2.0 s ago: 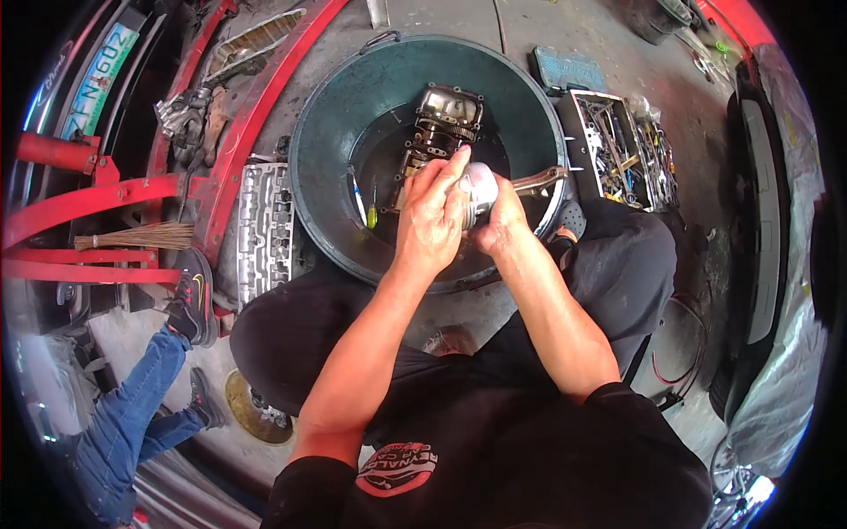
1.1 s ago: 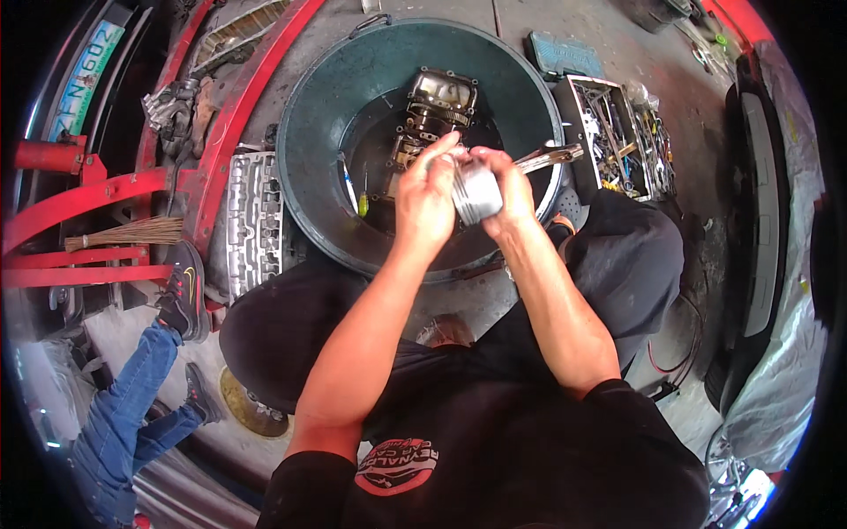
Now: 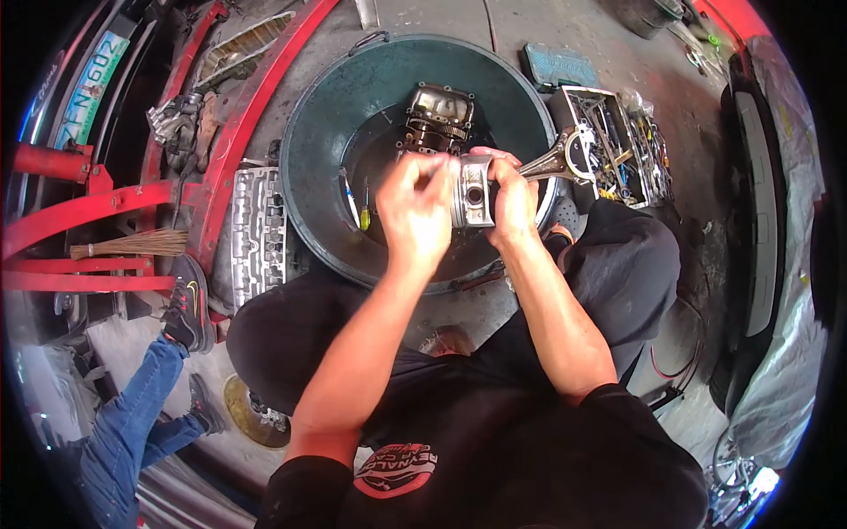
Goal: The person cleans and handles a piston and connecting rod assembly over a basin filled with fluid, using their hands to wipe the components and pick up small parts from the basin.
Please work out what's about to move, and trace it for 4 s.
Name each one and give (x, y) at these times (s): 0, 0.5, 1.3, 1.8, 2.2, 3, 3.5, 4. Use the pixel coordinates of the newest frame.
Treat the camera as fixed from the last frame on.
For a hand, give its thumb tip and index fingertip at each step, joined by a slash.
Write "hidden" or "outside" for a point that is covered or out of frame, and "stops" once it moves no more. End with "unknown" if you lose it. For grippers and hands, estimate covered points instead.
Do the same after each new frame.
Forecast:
silver piston with connecting rod: (476, 190) (469, 206) (509, 202) (496, 197) (505, 191) (508, 172) (501, 177) (486, 193)
small gray piece of sandpaper: hidden hidden hidden (432, 183) (452, 187) (507, 202) (460, 188) hidden
left hand: (451, 164)/(448, 166) (442, 164)/(437, 173) (479, 192)/(485, 181) (425, 178)/(429, 171) (465, 156)/(466, 154) (490, 197)/(491, 190) (453, 188)/(452, 182) (449, 172)/(448, 165)
right hand: (491, 174)/(475, 154) (485, 193)/(464, 167) (523, 162)/(489, 154) (509, 157)/(485, 152) (496, 153)/(472, 152) (529, 146)/(499, 141) (522, 148)/(495, 141) (498, 154)/(477, 154)

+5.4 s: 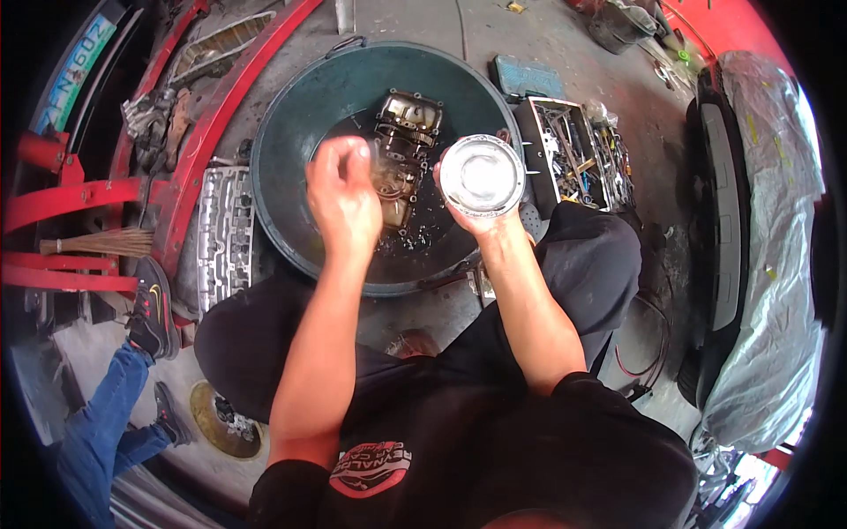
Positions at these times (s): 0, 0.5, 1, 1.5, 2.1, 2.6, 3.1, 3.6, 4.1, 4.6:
silver piston with connecting rod: (482, 176) (471, 177) (489, 193) (478, 185) (468, 194) (472, 189) (466, 188) (458, 189) (462, 191) (470, 191)
small gray piece of sandpaper: hidden hidden hidden hidden hidden hidden hidden (401, 185) (429, 193) (402, 164)
left hand: (362, 149)/(361, 147) (459, 204)/(458, 202) (464, 156)/(462, 155) (391, 175)/(389, 179) (430, 183)/(444, 161) (456, 216)/(471, 184) (448, 229)/(459, 212) (392, 183)/(394, 175) (426, 197)/(422, 191) (407, 162)/(405, 153)
right hand: (501, 145)/(480, 144) (487, 154)/(459, 148) (480, 159)/(453, 160) (497, 154)/(468, 148) (478, 158)/(453, 158) (473, 164)/(447, 170) (482, 159)/(456, 159) (474, 157)/(449, 156) (478, 160)/(453, 159) (487, 155)/(460, 151)

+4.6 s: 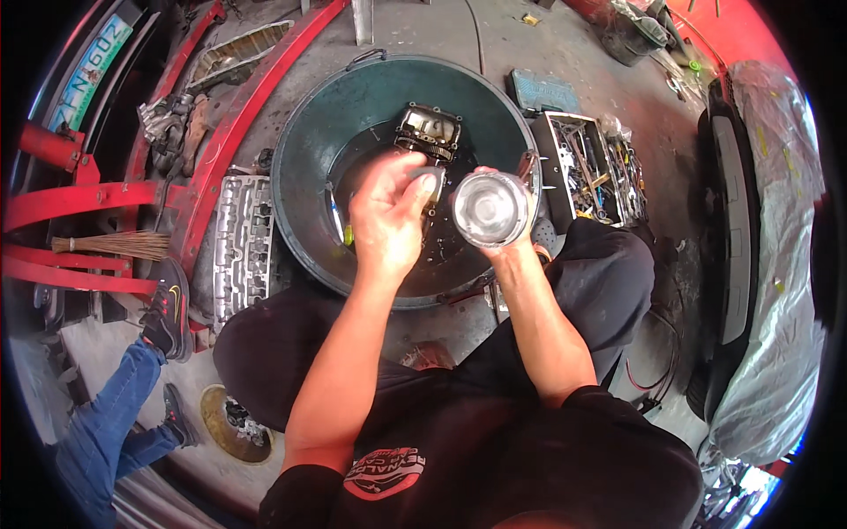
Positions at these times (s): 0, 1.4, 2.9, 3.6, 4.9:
silver piston with connecting rod: (492, 209) (553, 199) (510, 191) (477, 193) (486, 213)
left hand: (434, 179)/(433, 170) (413, 262)/(410, 257) (520, 185)/(520, 163) (474, 189)/(468, 168) (472, 178)/(478, 169)
right hand: (509, 174)/(484, 169) (586, 181)/(563, 160) (488, 176)/(473, 172) (501, 170)/(474, 173) (502, 186)/(481, 171)

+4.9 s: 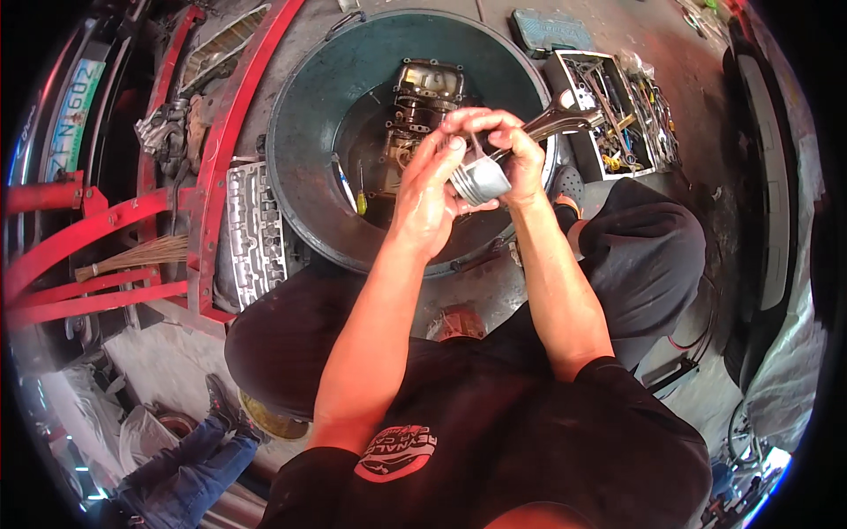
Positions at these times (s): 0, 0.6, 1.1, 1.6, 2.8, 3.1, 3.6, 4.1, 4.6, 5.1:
silver piston with connecting rod: (482, 173) (463, 168) (478, 154) (472, 169) (486, 165) (455, 178) (455, 198) (460, 216) (460, 186) (463, 174)
left hand: (456, 137)/(468, 124) (445, 139)/(440, 128) (493, 210)/(473, 155) (445, 131)/(460, 134) (456, 116)/(459, 139) (526, 137)/(487, 129) (453, 180)/(437, 156) (453, 149)/(441, 164) (452, 173)/(451, 158) (413, 158)/(445, 115)
right hand: (498, 140)/(469, 126) (493, 122)/(483, 144) (505, 124)/(500, 144) (503, 139)/(495, 153) (506, 144)/(487, 134) (472, 133)/(446, 121) (443, 175)/(442, 156) (450, 200)/(432, 173) (455, 176)/(446, 151) (469, 182)/(454, 157)

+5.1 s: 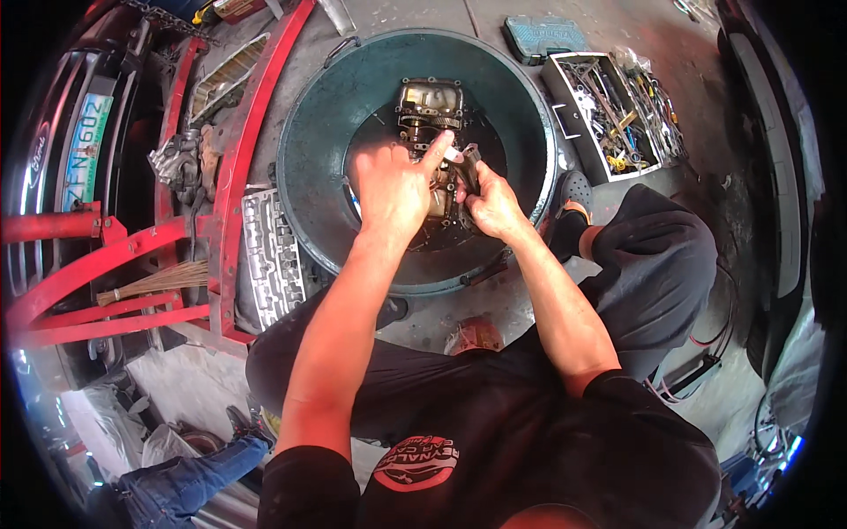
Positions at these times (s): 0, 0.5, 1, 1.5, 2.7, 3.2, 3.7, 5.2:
silver piston with connecting rod: (468, 188) (428, 192) (465, 199) (450, 186) (520, 224) (528, 233) (533, 201) (545, 194)
left hand: (419, 177)/(445, 132) (418, 160)/(416, 172) (467, 207)/(450, 175) (418, 158)/(442, 162) (312, 150)/(328, 171) (340, 178)/(335, 173) (452, 183)/(446, 174) (408, 195)/(408, 188)
right hand: (475, 195)/(458, 172) (432, 207)/(433, 192) (483, 134)/(488, 158) (471, 119)/(480, 145) (504, 153)/(512, 158) (533, 163)/(531, 164) (554, 132)/(556, 138) (569, 152)/(548, 159)

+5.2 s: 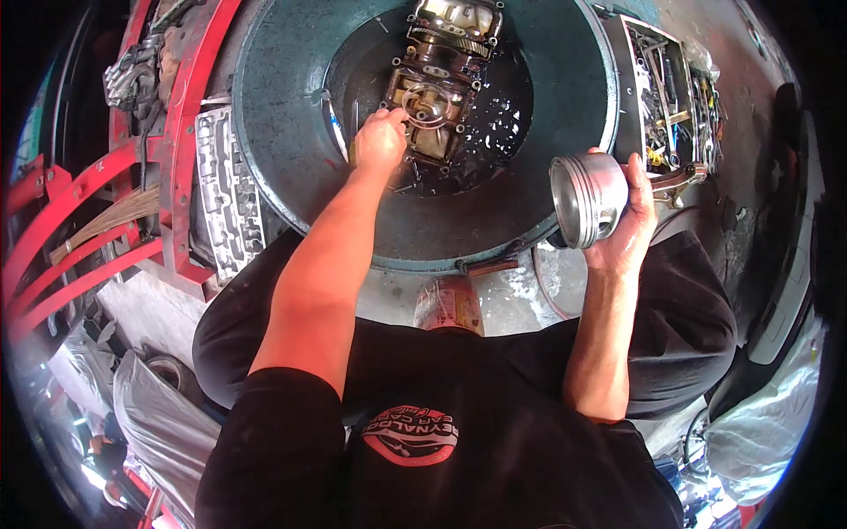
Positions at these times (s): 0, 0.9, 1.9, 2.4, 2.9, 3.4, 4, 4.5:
silver piston with connecting rod: (592, 198) (582, 199) (521, 168) (571, 179) (568, 180) (565, 177) (545, 149) (524, 267)
thin metal piston ring: (426, 107) (426, 107) (347, 91) (397, 100) (415, 105) (417, 106) (428, 113) hidden
left hand: (401, 125)/(402, 117) (421, 119)/(419, 116) (352, 116)/(361, 114) (399, 96)/(394, 94) (414, 122)/(412, 116) (446, 111)/(441, 112) (355, 123)/(363, 121) (418, 279)/(429, 282)
right hand: (639, 162)/(610, 157) (628, 160)/(598, 157) (573, 118)/(525, 114) (615, 143)/(593, 142) (611, 149)/(576, 140) (612, 148)/(588, 139) (587, 132)/(559, 106) (575, 149)/(473, 141)

